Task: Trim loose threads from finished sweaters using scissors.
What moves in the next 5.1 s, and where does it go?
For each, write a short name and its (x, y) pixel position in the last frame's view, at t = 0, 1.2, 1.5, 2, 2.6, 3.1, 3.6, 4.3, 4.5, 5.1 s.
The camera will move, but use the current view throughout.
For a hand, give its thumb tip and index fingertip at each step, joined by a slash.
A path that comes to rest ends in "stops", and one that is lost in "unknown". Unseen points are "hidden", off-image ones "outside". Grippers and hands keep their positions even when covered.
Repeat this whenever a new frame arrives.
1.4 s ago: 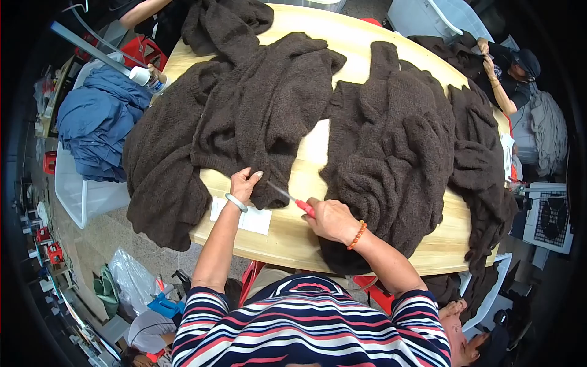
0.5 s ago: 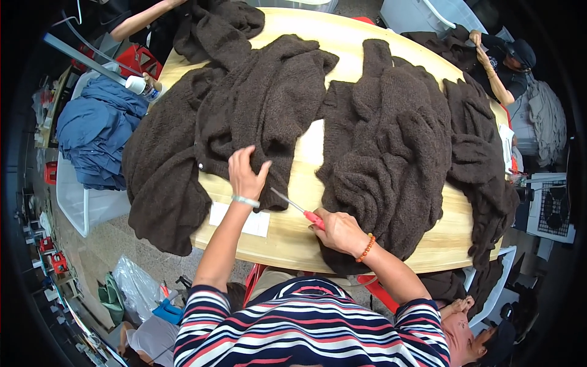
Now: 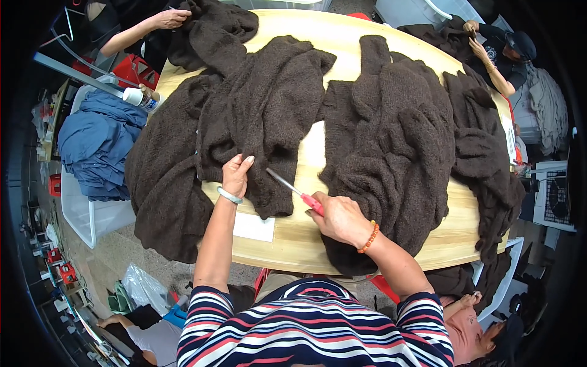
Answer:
red-handled tool with metal nozzle: (307, 199) (332, 209) (339, 208) (344, 201) (423, 203) (417, 192) (470, 170) (466, 194) (411, 216) (463, 225)
dark brown knit sweater: (263, 117) (266, 117) (265, 108) (85, 138) (186, 169) stops
dark brown knit sweater: (390, 172) (390, 172) (390, 172) (390, 172) (390, 172) (399, 206) (438, 216) (420, 212) (424, 213) (425, 205)
left hand: (252, 158)/(253, 154) (286, 188)/(256, 165) (258, 156)/(245, 140) (77, 124)/(71, 96) (172, 91)/(159, 71) (333, 200)/(345, 193) (368, 243)/(383, 221) (377, 275)/(392, 267) (386, 274)/(399, 267) (413, 234)/(414, 209)
right hand: (312, 213)/(317, 204) (331, 220)/(335, 211) (336, 219)/(340, 210) (340, 213)/(343, 204) (412, 211)/(413, 202) (408, 209)/(420, 192) (457, 184)/(464, 168) (455, 205)/(462, 194) (411, 233)/(410, 215) (458, 231)/(461, 222)

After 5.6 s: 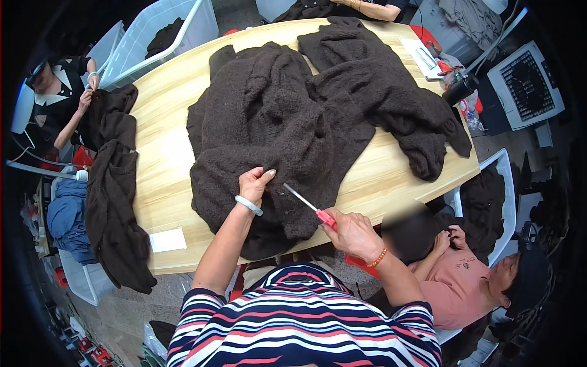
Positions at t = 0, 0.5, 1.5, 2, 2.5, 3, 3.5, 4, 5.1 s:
red-handled tool with metal nozzle: (323, 216) (325, 217) (325, 221) (330, 232) (328, 221) (336, 215) (355, 192) (379, 170) (441, 192)
dark brown knit sweater: (275, 170) (274, 174) (273, 176) (273, 177) (272, 173) (272, 173) (268, 172) (261, 165) (255, 153)
left hand: (275, 170)/(273, 174) (270, 170)/(267, 178) (268, 185)/(269, 190) (270, 192)/(270, 197) (289, 195)/(289, 202) (322, 209)/(319, 219) (325, 228)/(326, 214) (304, 226)/(301, 213) (226, 104)/(225, 100)
right hand: (326, 225)/(331, 216) (326, 228)/(331, 219) (328, 231)/(334, 224) (334, 242)/(340, 236) (326, 231)/(331, 220) (331, 228)/(338, 210) (342, 212)/(344, 195) (360, 193)/(362, 171) (410, 215)/(422, 187)

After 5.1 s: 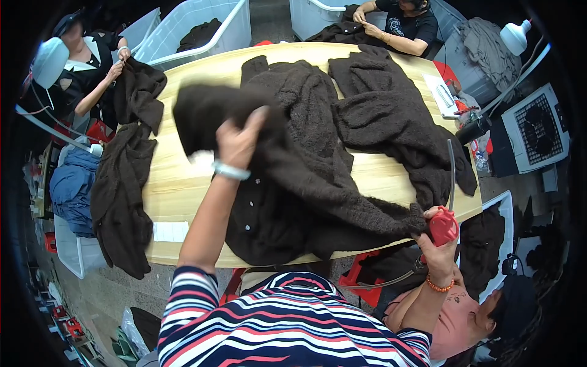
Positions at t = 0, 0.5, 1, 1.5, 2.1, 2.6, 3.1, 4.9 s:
red-handled tool with metal nozzle: (444, 221) (428, 242) (406, 273) (449, 264) (442, 121) (324, 190) (311, 191) (305, 234)
dark brown knit sweater: (293, 161) (362, 184) (358, 192) (371, 206) (331, 185) (313, 192) (311, 195) (297, 203)
left hand: (263, 112)/(261, 107) (328, 163)/(318, 153) (370, 186)/(362, 156) (343, 131)/(336, 128) (252, 154)/(255, 150) (275, 161)/(276, 158) (267, 162)/(268, 160) (243, 195)/(244, 197)
right hand: (414, 239)/(428, 215) (403, 255)/(413, 235) (385, 283)/(393, 264) (425, 268)/(440, 254) (433, 125)/(440, 121) (321, 198)/(328, 194) (311, 200)/(320, 197) (310, 243)/(311, 233)

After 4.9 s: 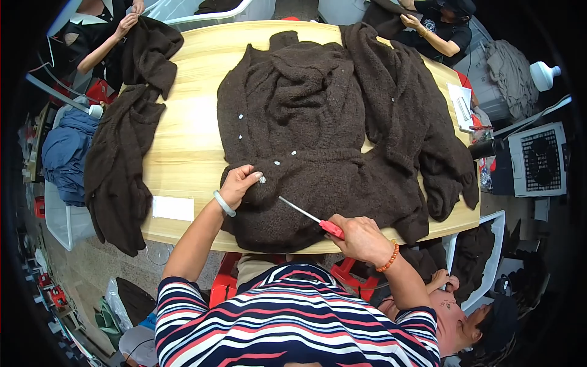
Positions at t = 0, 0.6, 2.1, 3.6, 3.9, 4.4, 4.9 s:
red-handled tool with metal nozzle: (328, 227) (313, 241) (491, 207) (407, 139) (393, 146) (347, 168) (320, 205)
dark brown knit sweater: (321, 193) (322, 196) (447, 195) (447, 172) stops
bundle of dark brown sweaters: (404, 106) (404, 106) (404, 106) (385, 106) (404, 107) (289, 114) (295, 141)
left hand: (263, 177)/(263, 179) (249, 195)/(252, 190) (435, 164)/(420, 151) (368, 110)/(355, 111) (392, 76)/(391, 74) (226, 112)/(221, 104) (226, 139)/(211, 124)
right hand: (333, 237)/(335, 226) (321, 249)/(325, 239) (485, 212)/(489, 216) (401, 131)/(396, 130) (431, 116)/(412, 107) (329, 136)/(322, 134) (318, 210)/(323, 196)

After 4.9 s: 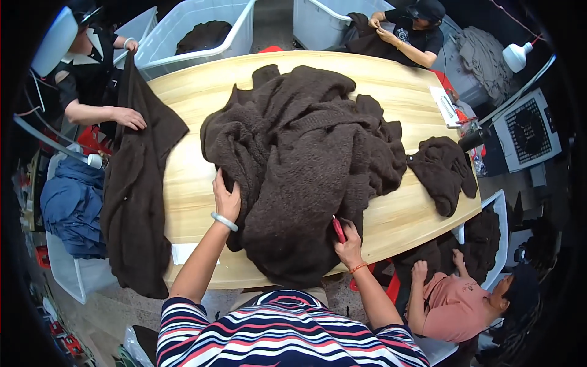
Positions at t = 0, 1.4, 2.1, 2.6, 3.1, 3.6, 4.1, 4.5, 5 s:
red-handled tool with metal nozzle: (338, 228) (394, 226) (378, 280) (352, 294) (353, 297) (332, 306) (340, 301) (349, 299) (334, 303)
bundle of dark brown sweaters: (307, 174) (344, 178) (336, 181) (322, 180) (335, 194) (320, 191) (317, 187) (311, 181) (313, 184)
left hand: (238, 181)/(220, 167) (299, 280)/(304, 263) (339, 225)/(338, 218) (333, 232)/(330, 226) (324, 251)/(333, 237) (309, 251)/(313, 251) (317, 253)/(325, 243) (331, 238)/(324, 236) (289, 255)/(295, 250)
right hand: (337, 234)/(339, 220) (393, 236)/(391, 223) (378, 290)/(382, 281) (353, 308)/(357, 300) (356, 310)/(359, 303) (336, 320)/(341, 314) (347, 315)/(350, 309) (352, 312)/(356, 311) (339, 315)/(343, 310)

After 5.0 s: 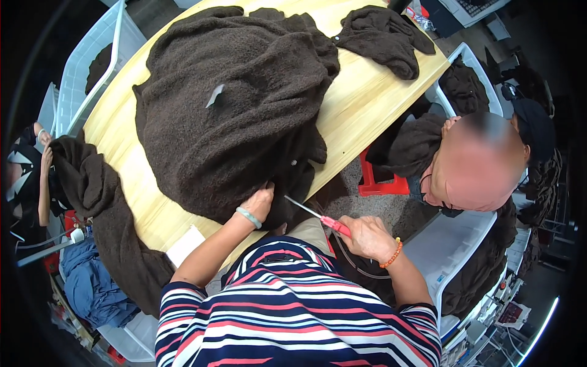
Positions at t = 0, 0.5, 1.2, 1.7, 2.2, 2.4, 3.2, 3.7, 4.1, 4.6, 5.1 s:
red-handled tool with metal nozzle: (330, 222) (319, 230) (350, 214) (320, 234) (310, 192) (313, 149) (166, 36) (364, 64) (230, 10) (238, 1) (363, 71)
bundle of dark brown sweaters: (234, 115) (234, 117) (238, 113) (236, 120) (217, 126) (203, 124) (200, 111) (240, 93) (234, 89) (238, 83) (255, 97)
left hand: (265, 197)/(269, 189) (251, 207)/(253, 199) (298, 157)/(294, 153) (255, 223)/(251, 209) (174, 195)/(172, 192) (246, 211)/(242, 204) (244, 213)/(225, 191) (246, 227)/(236, 200) (174, 138)/(162, 128) (258, 166)/(254, 138) (207, 157)/(191, 143)
right hand: (342, 233)/(345, 225) (337, 238)/(336, 231) (358, 225)/(361, 218) (331, 241)/(332, 233) (320, 202)/(304, 189) (308, 169)/(303, 146) (182, 51)/(183, 44) (358, 84)/(361, 75) (244, 28)/(244, 16) (254, 15)/(245, 12) (362, 84)/(362, 77)

